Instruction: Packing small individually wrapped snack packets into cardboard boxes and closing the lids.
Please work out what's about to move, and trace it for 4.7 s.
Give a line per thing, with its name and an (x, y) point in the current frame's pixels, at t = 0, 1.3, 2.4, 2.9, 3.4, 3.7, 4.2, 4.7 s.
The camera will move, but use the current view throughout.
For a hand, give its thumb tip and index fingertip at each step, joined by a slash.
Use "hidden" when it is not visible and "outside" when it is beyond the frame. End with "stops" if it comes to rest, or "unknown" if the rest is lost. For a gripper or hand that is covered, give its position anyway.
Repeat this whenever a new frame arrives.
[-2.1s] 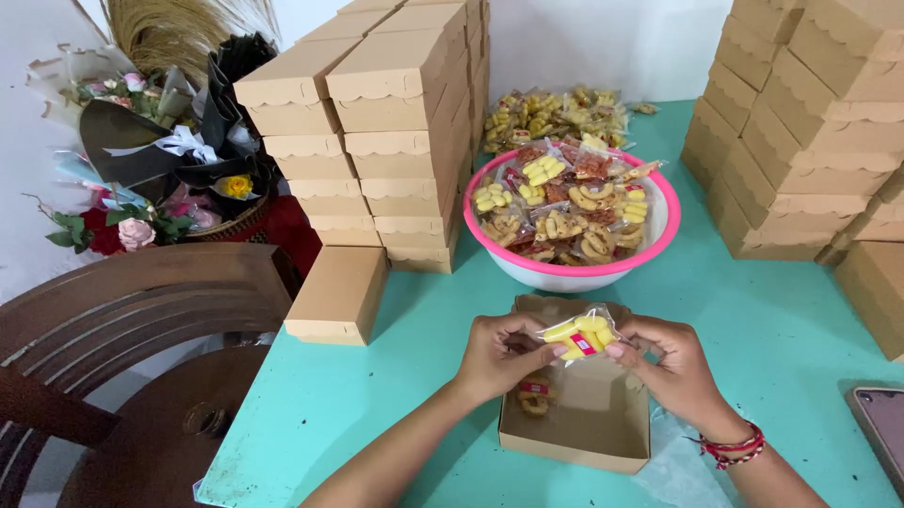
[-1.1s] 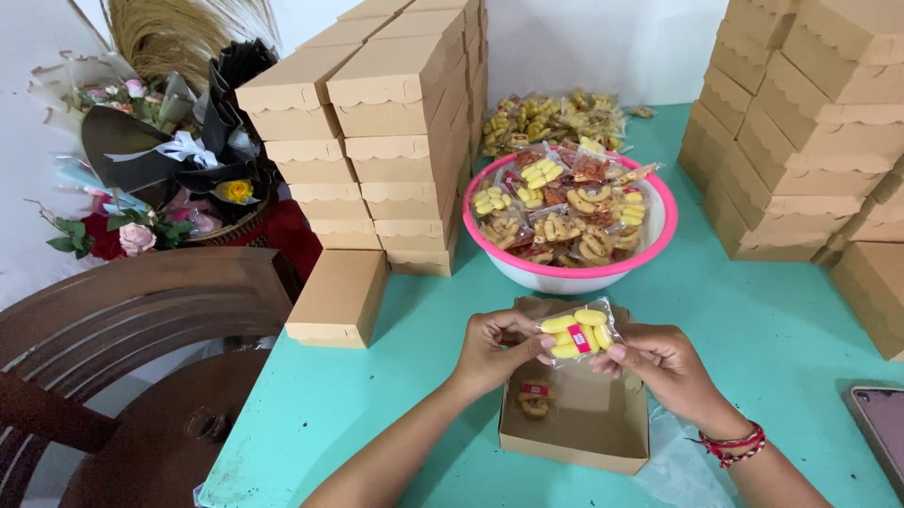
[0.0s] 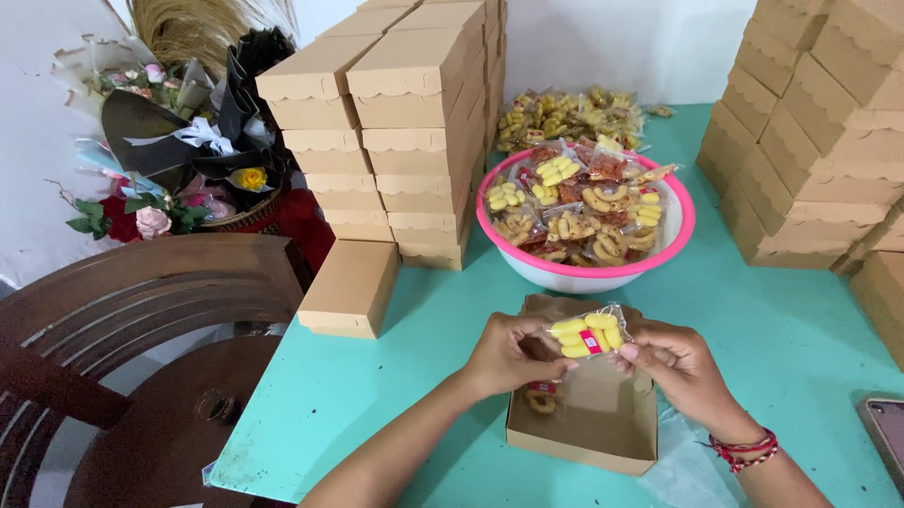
yellow snack packet: (588, 334) (599, 358) (601, 357) (596, 361) (589, 353) (586, 360) (590, 355) (584, 340)
left hand: (572, 369)/(563, 351) (580, 364)/(582, 339) (570, 362)/(578, 340) (580, 367)/(580, 350) (576, 367)/(572, 353) (568, 377)/(576, 355) (588, 383)/(582, 366) (585, 369)/(582, 346)
right hand: (624, 349)/(608, 358) (633, 333)/(616, 337) (634, 333)/(622, 336) (625, 338)/(611, 337) (616, 350)/(608, 345) (611, 354)/(604, 351) (618, 351)/(613, 354) (604, 356)/(609, 362)

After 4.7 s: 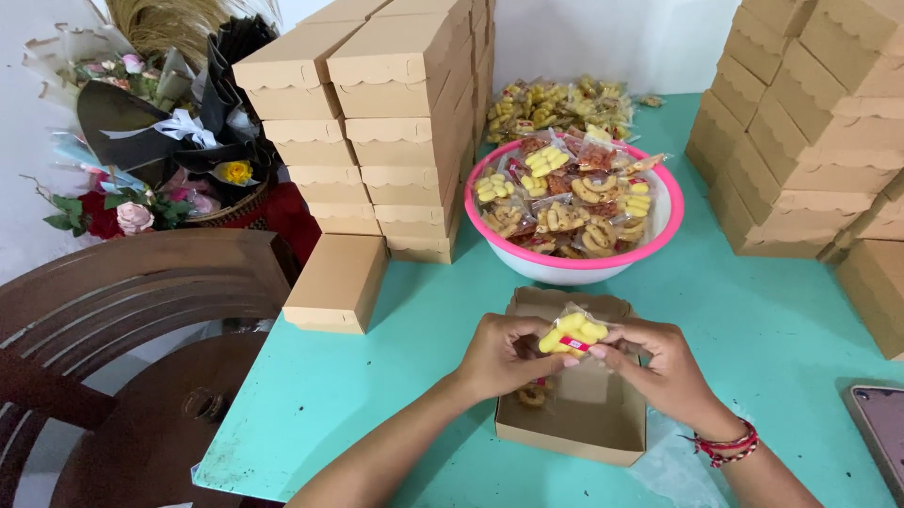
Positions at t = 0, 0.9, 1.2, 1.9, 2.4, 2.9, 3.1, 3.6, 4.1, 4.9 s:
yellow snack packet: (573, 334) (575, 331) (570, 339) (573, 350) (571, 346) (584, 355) (584, 361) (577, 362) (576, 366) (580, 344)
left hand: (574, 364)/(571, 340) (566, 346)/(564, 339) (570, 365)/(558, 343) (574, 380)/(563, 349) (573, 376)/(562, 346) (575, 372)/(558, 361) (569, 376)/(555, 366) (563, 375)/(544, 366) (562, 379)/(537, 371) (576, 375)/(558, 352)
right hand: (593, 351)/(598, 357) (584, 363)/(589, 381) (582, 370)/(574, 376) (601, 353)/(603, 373) (598, 359)/(598, 362) (587, 365)/(594, 357) (583, 368)/(596, 366) (577, 377)/(582, 374) (578, 380)/(583, 384) (597, 354)/(602, 337)

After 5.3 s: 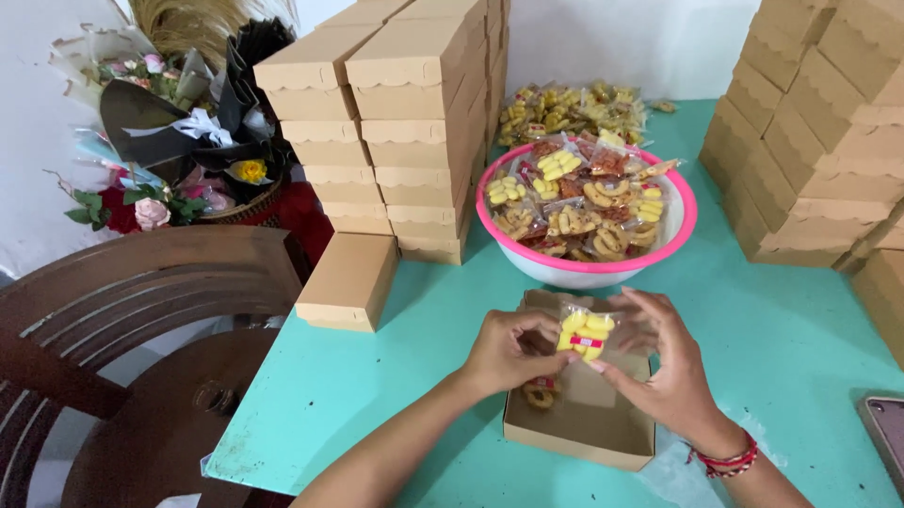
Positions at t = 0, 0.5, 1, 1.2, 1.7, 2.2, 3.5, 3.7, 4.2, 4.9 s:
yellow snack packet: (585, 334) (586, 337) (590, 358) (573, 382) (572, 403) (571, 408) (585, 396) (574, 398) (584, 411) (584, 411)
left hand: (575, 358)/(570, 338) (577, 363)/(574, 337) (549, 319)/(555, 317) (510, 286)/(515, 282) (520, 298)/(528, 301) (529, 306)/(522, 282) (528, 306)/(526, 286) (528, 306)/(527, 287) (543, 321)/(521, 288) (505, 311)/(490, 273)
right hand: (593, 363)/(625, 287) (577, 372)/(596, 306) (584, 394)/(596, 318) (577, 419)/(569, 353) (584, 429)/(570, 387) (579, 431)/(561, 387) (595, 426)/(568, 368) (581, 426)/(570, 390) (604, 229)/(599, 209) (624, 169)/(617, 150)

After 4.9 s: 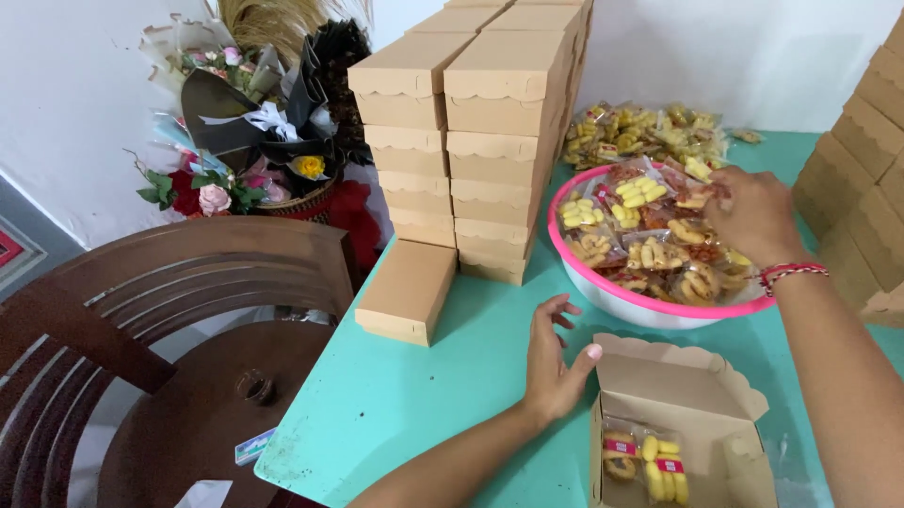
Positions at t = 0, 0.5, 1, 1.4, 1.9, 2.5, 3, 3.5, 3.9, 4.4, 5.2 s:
orange snack packet: (695, 195) (716, 272) (659, 360) (665, 378) (673, 389) (670, 387) (665, 376) (663, 386) (675, 392) (675, 394) (670, 380)
left hand: (593, 345)/(568, 298) (640, 374)/(632, 335) (665, 384)/(645, 374) (665, 391)/(658, 383) (674, 398)/(650, 394) (663, 391)/(656, 386) (669, 394)/(673, 370) (655, 392)/(670, 370) (660, 400)/(663, 382) (671, 404)/(648, 395) (662, 388)/(656, 379)
right hand: (717, 200)/(710, 178) (717, 288)/(710, 251) (663, 388)/(682, 369) (659, 407)/(649, 361) (668, 403)/(659, 390) (663, 409)/(650, 390) (669, 402)/(674, 406) (663, 414)/(668, 391) (672, 404)/(668, 379) (682, 399)/(680, 390) (669, 401)/(684, 407)

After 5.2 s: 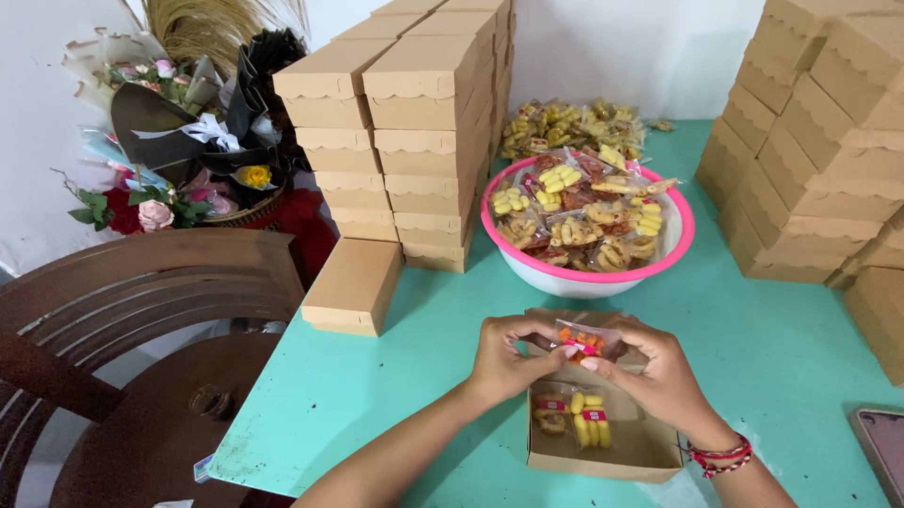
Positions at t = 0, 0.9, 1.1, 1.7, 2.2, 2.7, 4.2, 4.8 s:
orange snack packet: (583, 343) (578, 345) (579, 346) (581, 339) (583, 343) (584, 344) (586, 362) (589, 353)
left hand: (575, 350)/(570, 342) (577, 354)/(567, 348) (576, 353)/(569, 354) (577, 355)/(569, 353) (580, 358)/(573, 349) (579, 358)/(562, 363) (593, 372)/(577, 365) (585, 363)/(580, 360)
right hand: (585, 362)/(598, 366) (579, 367)/(587, 365) (585, 360)/(589, 362) (594, 355)/(599, 354) (585, 364)/(590, 361) (587, 364)/(579, 346) (590, 356)/(598, 362) (597, 354)/(590, 345)

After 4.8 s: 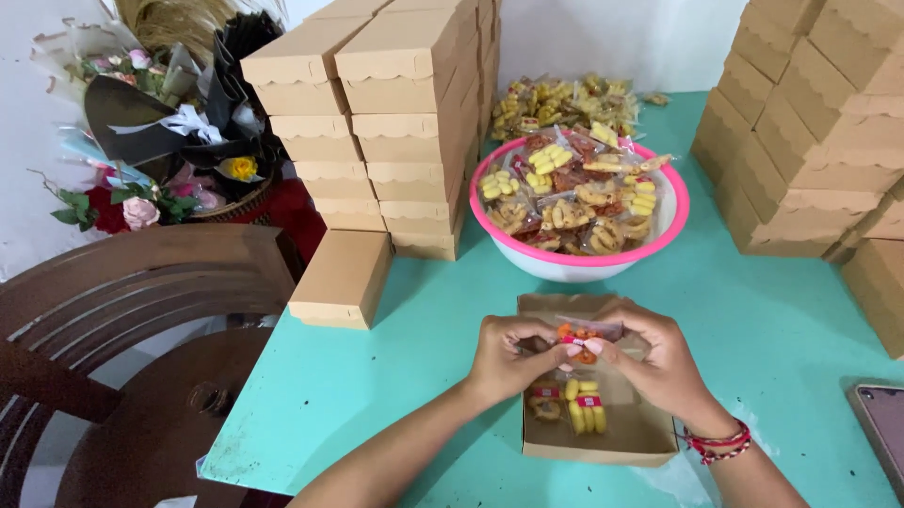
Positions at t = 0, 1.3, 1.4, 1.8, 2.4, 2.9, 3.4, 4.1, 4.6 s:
orange snack packet: (582, 341) (565, 319) (564, 321) (571, 326) (573, 330) (574, 335) (583, 342) (578, 342) (576, 349)
left hand: (578, 352)/(573, 348) (565, 339)/(547, 335) (563, 332)/(546, 335) (568, 342)/(561, 332) (572, 349)/(559, 346) (574, 352)/(561, 350) stops
right hand: (590, 342)/(583, 333) (583, 344)/(588, 364) (581, 349)/(579, 364) (584, 347)/(583, 351) (585, 349)/(591, 356) (585, 352)/(591, 363) (598, 349)/(587, 335) (585, 351)/(583, 335) (596, 340)/(593, 341)

